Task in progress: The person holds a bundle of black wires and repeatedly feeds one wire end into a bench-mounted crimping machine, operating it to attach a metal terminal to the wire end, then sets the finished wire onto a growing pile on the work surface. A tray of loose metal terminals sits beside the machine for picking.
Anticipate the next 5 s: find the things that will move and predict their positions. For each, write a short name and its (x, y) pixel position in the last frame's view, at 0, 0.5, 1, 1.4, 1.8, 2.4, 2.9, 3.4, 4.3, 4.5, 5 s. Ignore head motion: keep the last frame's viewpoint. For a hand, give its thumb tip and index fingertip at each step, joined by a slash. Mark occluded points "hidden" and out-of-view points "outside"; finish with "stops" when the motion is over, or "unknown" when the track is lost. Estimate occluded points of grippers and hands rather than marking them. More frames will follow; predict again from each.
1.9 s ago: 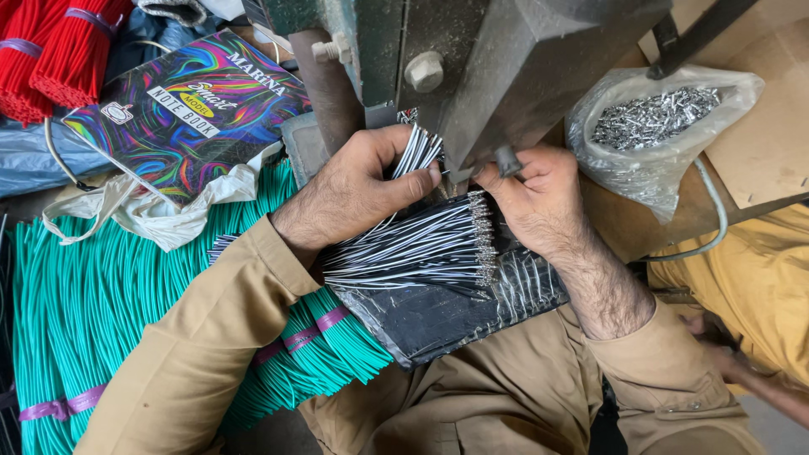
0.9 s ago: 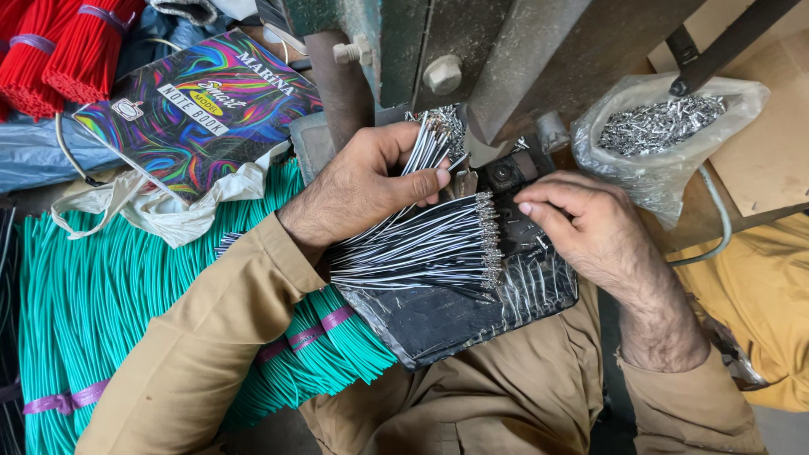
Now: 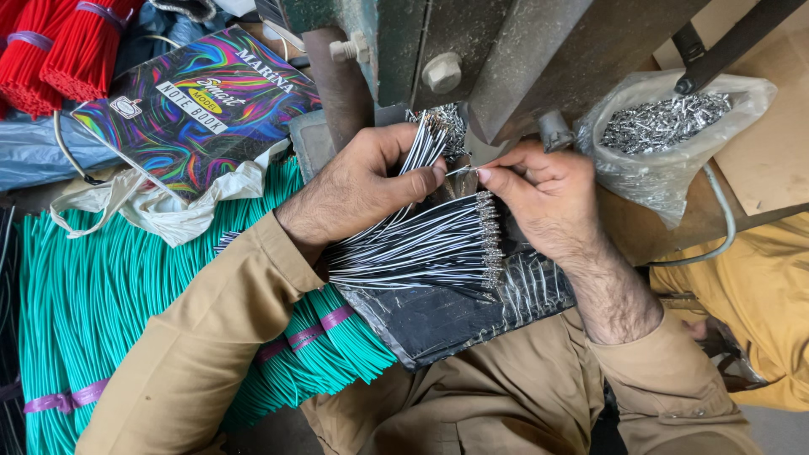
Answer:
bundle of black-and-white wires: (423, 150) (421, 152) (431, 150) (431, 159) (439, 170) (428, 156) (423, 152) (429, 147) (427, 151) (426, 151) (424, 159)
left hand: (442, 176)/(448, 173) (437, 179)/(444, 173) (446, 178)/(444, 184) (449, 190)/(454, 181) (456, 208)/(466, 181) (448, 184)/(455, 170) (441, 182)/(443, 176) (446, 174)/(443, 179) (438, 183)/(447, 176) (436, 181)/(447, 172) (444, 194)/(442, 176)
right hand: (487, 172)/(484, 162) (482, 174)/(482, 168) (532, 228)/(526, 217) (538, 179)/(528, 173) (490, 173)/(491, 174) (483, 170)/(482, 165) (481, 172)/(479, 166) (546, 234)/(538, 220) (489, 170)/(488, 164) (485, 172)/(482, 166) (504, 202)/(500, 188)

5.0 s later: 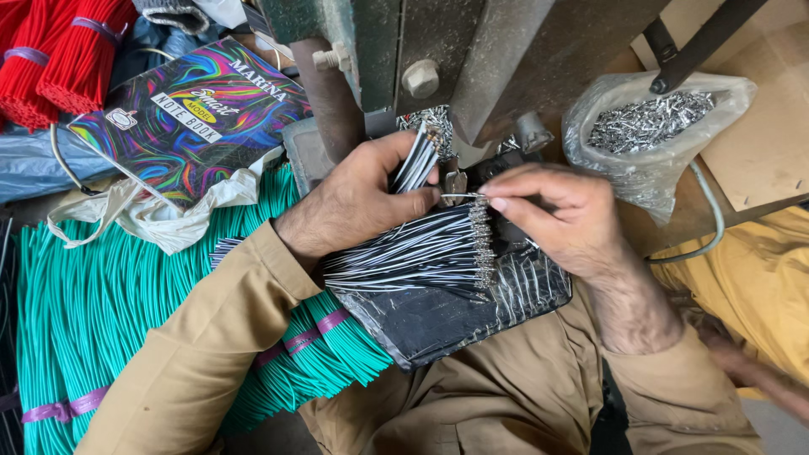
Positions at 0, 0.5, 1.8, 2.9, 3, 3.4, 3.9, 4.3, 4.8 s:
left hand: (437, 197)/(435, 179) (438, 195)/(441, 179) (443, 179)/(440, 181) (447, 200)/(441, 184) (446, 195)/(441, 183) (444, 188)/(443, 184) (441, 178)/(440, 180) (437, 181)/(432, 184) (445, 190)/(442, 179)
right hand: (496, 204)/(492, 190) (515, 201)/(505, 179) (509, 167)/(499, 162) (536, 259)/(521, 237) (526, 250)/(519, 235) (520, 200)/(512, 189) (481, 171)/(479, 163) (476, 177)/(473, 168) (520, 236)/(516, 224)

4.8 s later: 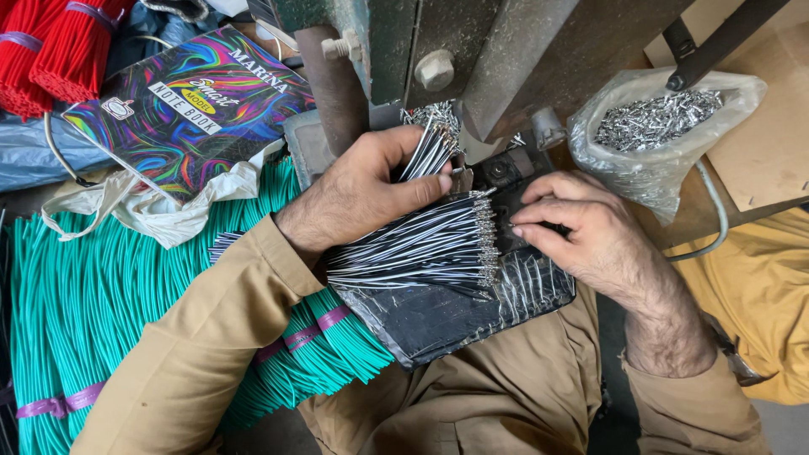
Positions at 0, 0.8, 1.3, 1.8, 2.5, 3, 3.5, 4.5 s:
bundle of black-and-white wires: (429, 153) (425, 147) (422, 149) (426, 146) (422, 149) (419, 151) (428, 163) (442, 222)
left hand: (449, 186)/(445, 175) (443, 175)/(439, 176) (440, 175)/(438, 174) (442, 174)/(440, 172) (443, 174)/(445, 174) (436, 180)/(437, 177) (446, 195)/(446, 182) (451, 250)/(452, 230)
right hand: (522, 234)/(518, 221) (484, 166)/(483, 161) (481, 174)/(478, 167) (525, 222)/(528, 213) (488, 164)/(485, 163) (476, 169)/(482, 169) (596, 142)/(594, 132) (552, 218)/(537, 210)

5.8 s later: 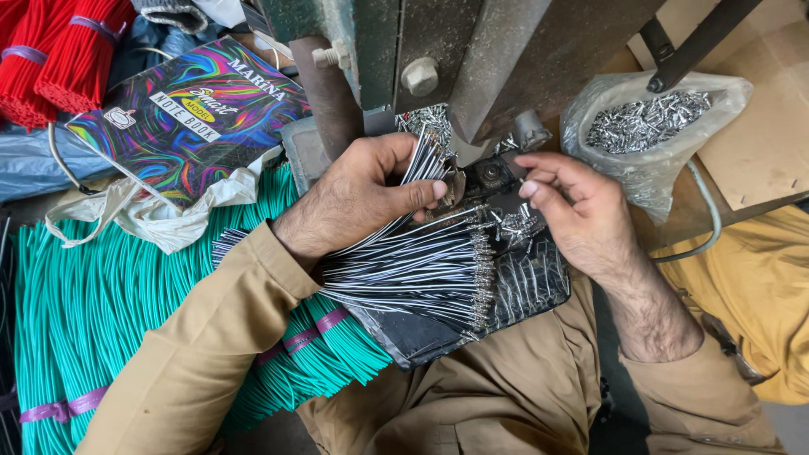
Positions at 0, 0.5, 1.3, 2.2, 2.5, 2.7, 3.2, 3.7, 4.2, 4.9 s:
left hand: (444, 192)/(448, 186) (435, 180)/(439, 175) (438, 180)/(439, 183) (437, 178)/(441, 177) (439, 179)/(439, 182) (437, 177)/(435, 182) (438, 180)/(435, 187) (438, 184)/(437, 181) (435, 176)/(436, 180) (443, 193)/(441, 184)
right hand: (526, 187)/(516, 170) (480, 169)/(477, 165) (487, 191)/(482, 176) (482, 169)/(478, 167) (473, 174)/(473, 167) (475, 173)/(473, 171) (538, 204)/(531, 187) (536, 195)/(536, 185) (477, 170)/(474, 164) (502, 193)/(497, 179)

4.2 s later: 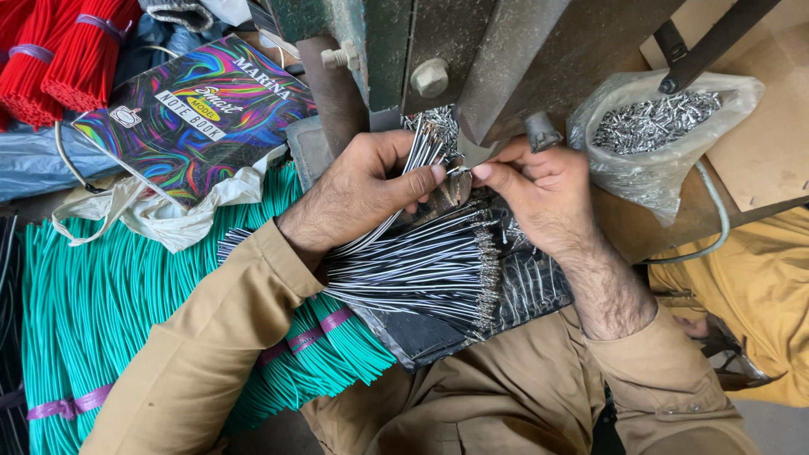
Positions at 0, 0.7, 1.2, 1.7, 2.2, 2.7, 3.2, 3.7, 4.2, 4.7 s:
left hand: (440, 176)/(441, 179) (449, 194)/(447, 184) (443, 185)/(445, 185) (442, 174)/(449, 173) stops
right hand: (482, 170)/(480, 164) (508, 193)/(503, 179) (534, 202)/(543, 197) (483, 170)/(479, 163) (479, 178)/(476, 168) (509, 229)/(515, 215) (491, 170)/(483, 164) (479, 172)/(476, 169) (520, 209)/(526, 193) (508, 167)/(500, 161)

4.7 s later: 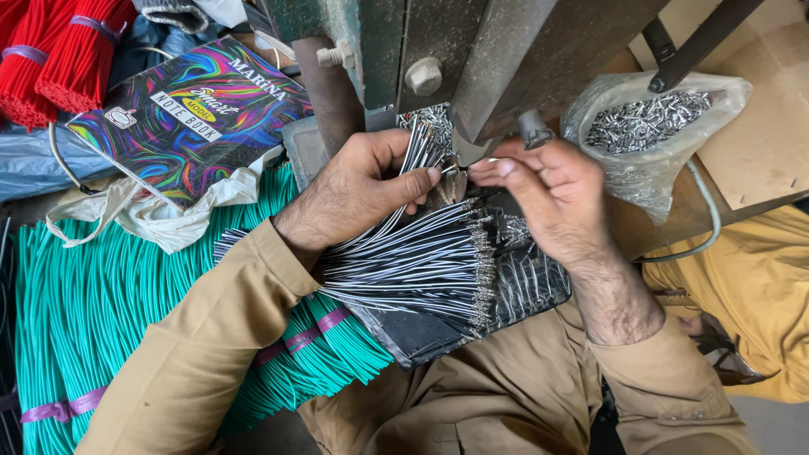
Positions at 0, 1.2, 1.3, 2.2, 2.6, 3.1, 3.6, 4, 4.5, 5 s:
right hand: (503, 167)/(495, 161) (512, 214)/(512, 204) (514, 204)/(516, 195) (479, 167)/(477, 164) (471, 170)/(468, 167) (484, 189)/(479, 176) (519, 199)/(517, 192) (481, 170)/(477, 159) (473, 173)/(468, 167) (481, 190)/(476, 177)

